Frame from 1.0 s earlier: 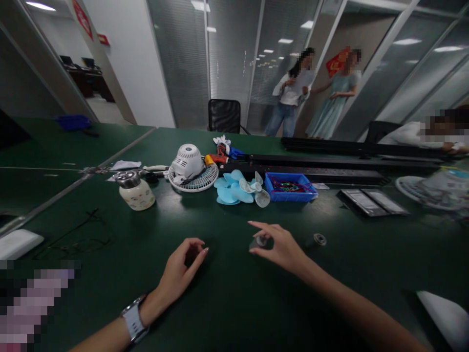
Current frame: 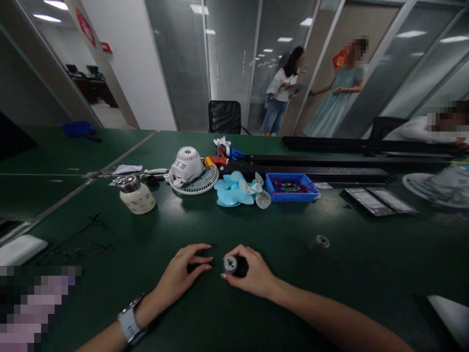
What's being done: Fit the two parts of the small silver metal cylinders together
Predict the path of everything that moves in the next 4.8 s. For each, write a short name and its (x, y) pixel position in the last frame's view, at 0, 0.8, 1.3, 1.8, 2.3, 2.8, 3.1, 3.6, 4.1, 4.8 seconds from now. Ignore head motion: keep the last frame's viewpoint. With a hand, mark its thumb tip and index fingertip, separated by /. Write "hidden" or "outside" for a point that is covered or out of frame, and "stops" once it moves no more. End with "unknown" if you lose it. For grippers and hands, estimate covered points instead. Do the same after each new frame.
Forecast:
small silver metal cylinder: (230, 264) (228, 266) (229, 269) (229, 269) (228, 271) (268, 254) (293, 245) (313, 237) (322, 236) (322, 236)
left hand: (209, 268)/(209, 247) (194, 243)/(196, 253) (195, 244)/(197, 254) (196, 245)/(198, 254) (197, 244)/(199, 254) (196, 245)/(198, 254) (196, 245)/(199, 254) (197, 246)/(199, 255) (195, 243)/(197, 245) (194, 245)/(196, 246)
right hand: (225, 279)/(227, 260) (224, 280)/(226, 260) (227, 290)/(226, 258) (227, 286)/(226, 258) (225, 281)/(223, 260) (265, 259)/(263, 243) (288, 251)/(287, 237) (307, 242)/(307, 229) (286, 250)/(291, 228) (288, 227)/(285, 223)

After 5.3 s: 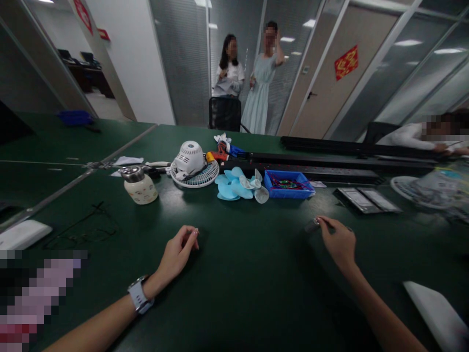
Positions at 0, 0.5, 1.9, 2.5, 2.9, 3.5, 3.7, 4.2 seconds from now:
small silver metal cylinder: (314, 235) (314, 235) (225, 247) (226, 245) (275, 242) (318, 237) stops
left hand: (198, 233)/(199, 234) (198, 233)/(199, 235) (222, 248)/(222, 235) (208, 248)/(206, 233) (198, 234)/(202, 235) (194, 234)/(200, 241) stops
right hand: (321, 220)/(317, 217) (321, 224)/(318, 217) (219, 258)/(218, 244) (216, 260)/(217, 243) (268, 250)/(267, 238) (273, 260)/(274, 250) (214, 258)/(212, 238) (293, 239)/(289, 232)

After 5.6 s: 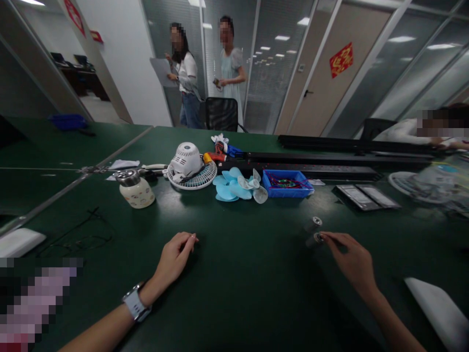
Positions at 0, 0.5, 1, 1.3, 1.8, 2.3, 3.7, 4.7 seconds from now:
small silver metal cylinder: (314, 224) (314, 224) (315, 222) (307, 222) (224, 251) (227, 250) (309, 215) (309, 215)
left hand: (195, 237)/(197, 246) (196, 237)/(198, 246) (196, 238)/(197, 247) (197, 238)/(198, 247) (217, 254)/(210, 232) (223, 246)/(222, 244) (192, 233)/(198, 231) (193, 233)/(197, 244)
right hand: (325, 238)/(321, 233) (317, 242)/(320, 229) (314, 227)/(321, 216) (300, 224)/(304, 218) (220, 261)/(221, 237) (220, 262)/(228, 249) (297, 214)/(302, 203) (317, 202)/(314, 203)

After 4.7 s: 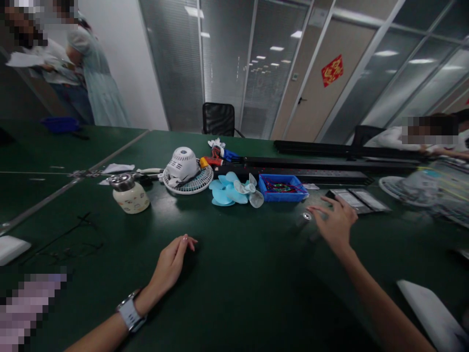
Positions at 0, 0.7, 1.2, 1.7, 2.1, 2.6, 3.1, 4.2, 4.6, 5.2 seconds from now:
small silver metal cylinder: hidden hidden (321, 234) (244, 247) (229, 257) (228, 255) (229, 254) (319, 238) stops
left hand: (188, 239)/(193, 250) (188, 239)/(192, 252) (190, 240)/(194, 254) (220, 267)/(227, 250) (229, 257)/(234, 249) (206, 258)/(202, 247) (188, 240)/(194, 239) (185, 244)/(191, 252) stops
right hand: (311, 207)/(309, 207) (312, 212)/(310, 214) (318, 240)/(322, 229) (242, 260)/(245, 245) (225, 270)/(227, 252) (224, 271)/(225, 250) (228, 269)/(229, 249) (201, 269)/(198, 254) (266, 244)/(259, 240) (329, 239)/(322, 231)

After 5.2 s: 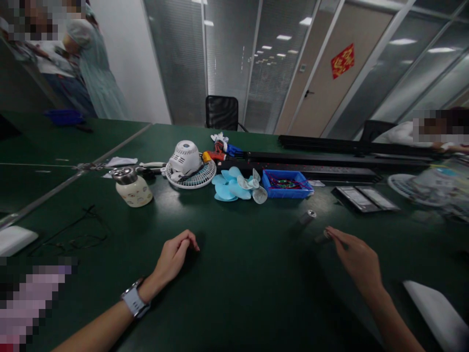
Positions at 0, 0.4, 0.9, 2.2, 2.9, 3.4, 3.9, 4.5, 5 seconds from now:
small silver metal cylinder: (308, 217) (308, 217) (268, 232) (236, 251) (317, 220) stops
left hand: (190, 238)/(196, 246) (191, 237)/(196, 246) (200, 243)/(206, 240) (200, 241)/(204, 237) (192, 243)/(188, 263) (193, 240)/(192, 256) (195, 239)/(197, 251) (194, 240)/(198, 249) (195, 240)/(194, 256)
right hand: (335, 237)/(328, 229) (312, 225)/(315, 211) (264, 239)/(260, 214) (233, 262)/(232, 244) (284, 220)/(282, 208) (206, 252)/(206, 246) (326, 216)/(327, 215) (324, 215)/(324, 214) (333, 233)/(333, 221)

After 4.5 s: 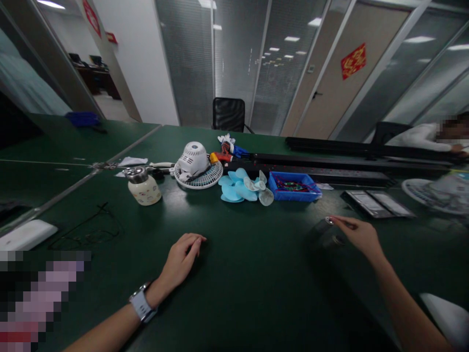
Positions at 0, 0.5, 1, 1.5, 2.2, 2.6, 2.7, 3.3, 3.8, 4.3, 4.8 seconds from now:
small silver metal cylinder: (334, 241) (334, 241) (307, 241) (223, 259) (225, 260) (232, 254) (241, 251) (347, 251) stops
left hand: (201, 240)/(204, 249) (202, 240)/(200, 256) (206, 243)/(208, 254) (218, 264)/(224, 250) (208, 248)/(205, 237) (199, 236)/(203, 231) (198, 236)/(203, 232) (197, 235)/(198, 230) (196, 235)/(197, 231) (198, 236)/(199, 231) (199, 237)/(199, 232)
right hand: (332, 219)/(332, 219) (342, 238)/(341, 226) (300, 247)/(300, 232) (218, 273)/(219, 255) (219, 273)/(217, 255) (228, 266)/(224, 248) (238, 261)/(234, 245) (338, 252)/(343, 241) (220, 264)/(217, 244) (302, 245)/(298, 238) (357, 249)/(353, 243)

